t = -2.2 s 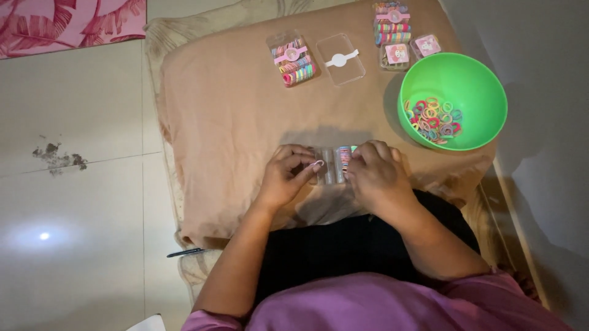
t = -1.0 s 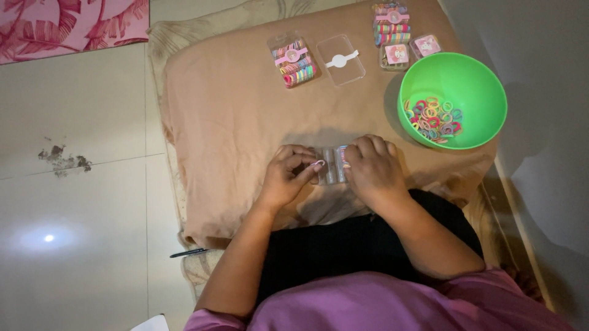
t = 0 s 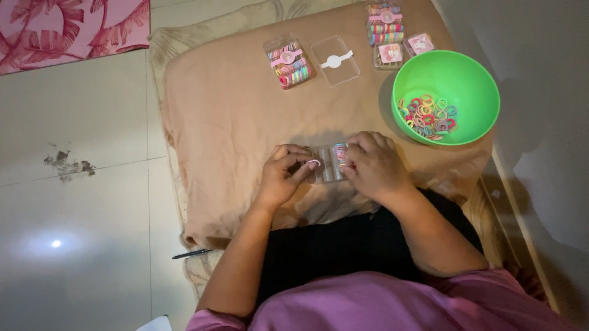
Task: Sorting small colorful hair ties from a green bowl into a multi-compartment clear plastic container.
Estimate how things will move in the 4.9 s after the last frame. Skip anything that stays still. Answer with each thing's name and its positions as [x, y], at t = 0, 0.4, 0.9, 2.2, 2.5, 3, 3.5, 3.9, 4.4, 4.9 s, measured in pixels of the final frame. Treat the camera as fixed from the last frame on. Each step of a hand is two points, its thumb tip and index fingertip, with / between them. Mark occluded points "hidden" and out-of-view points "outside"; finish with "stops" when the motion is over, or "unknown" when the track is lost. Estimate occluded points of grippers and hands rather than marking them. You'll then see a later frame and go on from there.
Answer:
light pink hair tie: [314, 163] [313, 163] [314, 164] [316, 165] [316, 164] [333, 158] [352, 161] [343, 167] stops
right hand: [347, 168]/[352, 163] [328, 164]/[331, 158] [321, 165]/[325, 162] [319, 166]/[325, 162] [321, 164]/[325, 162] [337, 157]/[341, 154] [356, 163]/[361, 157] [348, 169]/[353, 166] [344, 170]/[348, 168] [355, 174]/[354, 169]

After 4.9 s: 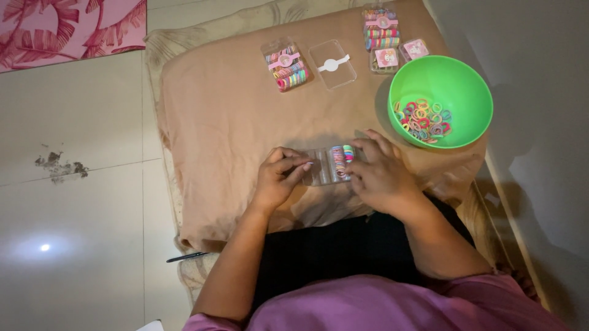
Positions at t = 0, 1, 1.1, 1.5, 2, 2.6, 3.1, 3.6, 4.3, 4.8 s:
lavender hair tie: hidden hidden [314, 165] [314, 165] [314, 166] [323, 163] [346, 161] [355, 160] stops
left hand: [309, 166]/[309, 158] [311, 166]/[312, 160] [312, 168]/[312, 160] [312, 169]/[312, 162] [312, 169]/[313, 162] [311, 168]/[311, 163] [305, 164]/[308, 160] [300, 161]/[302, 148] [289, 158]/[300, 148] [287, 158]/[299, 148]
right hand: [353, 178]/[351, 173] [325, 172]/[327, 166] [318, 172]/[321, 166] [315, 167]/[320, 166] [316, 167]/[321, 165] [327, 164]/[333, 161] [349, 160]/[353, 156] [357, 162]/[361, 157] [360, 165]/[364, 159] [363, 163]/[366, 158]

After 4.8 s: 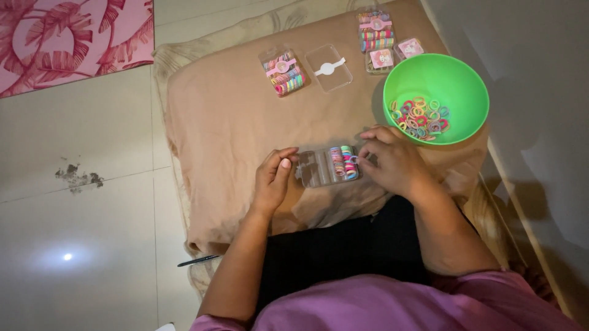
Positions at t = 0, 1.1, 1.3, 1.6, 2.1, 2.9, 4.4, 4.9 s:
lavender hair tie: [354, 160] [344, 170] hidden hidden hidden hidden hidden hidden
left hand: [286, 160]/[298, 149] [288, 160]/[298, 149] [289, 160]/[298, 149] [289, 160]/[299, 150] [291, 161]/[299, 149] [291, 161]/[300, 150] [293, 162]/[297, 152] [321, 195]/[310, 148]
right hand: [362, 162]/[365, 157] [345, 176]/[349, 171] [345, 175]/[351, 171] [343, 177]/[349, 172] [346, 174]/[349, 167] [348, 183]/[345, 181] [423, 132]/[427, 122] [398, 147]/[397, 139]

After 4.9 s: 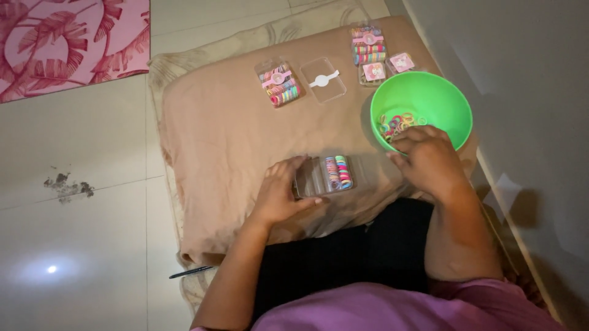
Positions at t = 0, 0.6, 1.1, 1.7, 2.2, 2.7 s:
pale pink hair tie: hidden hidden hidden [399, 123] [394, 101] [337, 174]
left hand: [317, 204]/[306, 157] [314, 202]/[304, 156] [313, 197]/[302, 152] [285, 239]/[275, 208] [223, 314]/[192, 313] [211, 321]/[191, 328]
right hand: [392, 156]/[391, 149] [406, 131]/[405, 128] [404, 131]/[401, 131] [405, 126]/[401, 121] [399, 104]/[392, 98] [344, 177]/[342, 171]

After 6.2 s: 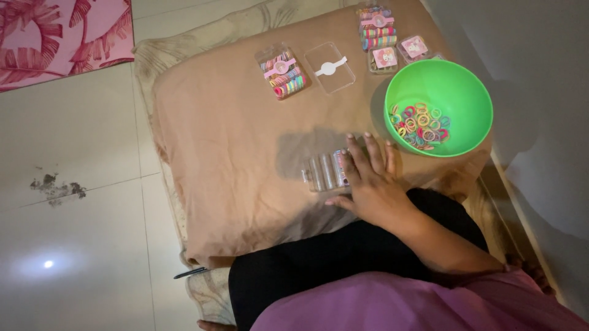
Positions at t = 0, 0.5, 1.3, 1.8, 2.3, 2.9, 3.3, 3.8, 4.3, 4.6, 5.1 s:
light purple hair tie: hidden hidden hidden [412, 119] [348, 181] [343, 180] [345, 181] [344, 181] hidden hidden hidden
right hand: [332, 203]/[343, 155] [335, 207]/[344, 157] [409, 125]/[410, 120] [422, 121]/[417, 115] [359, 178]/[355, 178] [347, 184]/[345, 183] [351, 186]/[350, 182] [348, 189]/[349, 180] [347, 188]/[349, 178] [344, 181]/[348, 176] [344, 180]/[349, 176]

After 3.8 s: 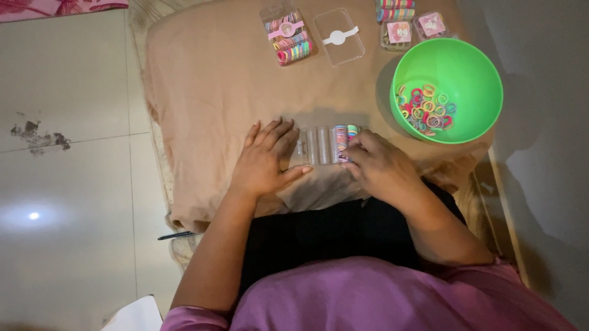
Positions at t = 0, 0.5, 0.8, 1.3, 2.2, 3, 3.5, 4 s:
right hand: [345, 165]/[347, 156] [344, 165]/[347, 155] [342, 158]/[347, 153] [342, 156]/[348, 152] [342, 156]/[347, 153] [347, 173]/[348, 159] [341, 171]/[346, 138] [338, 193]/[342, 148]

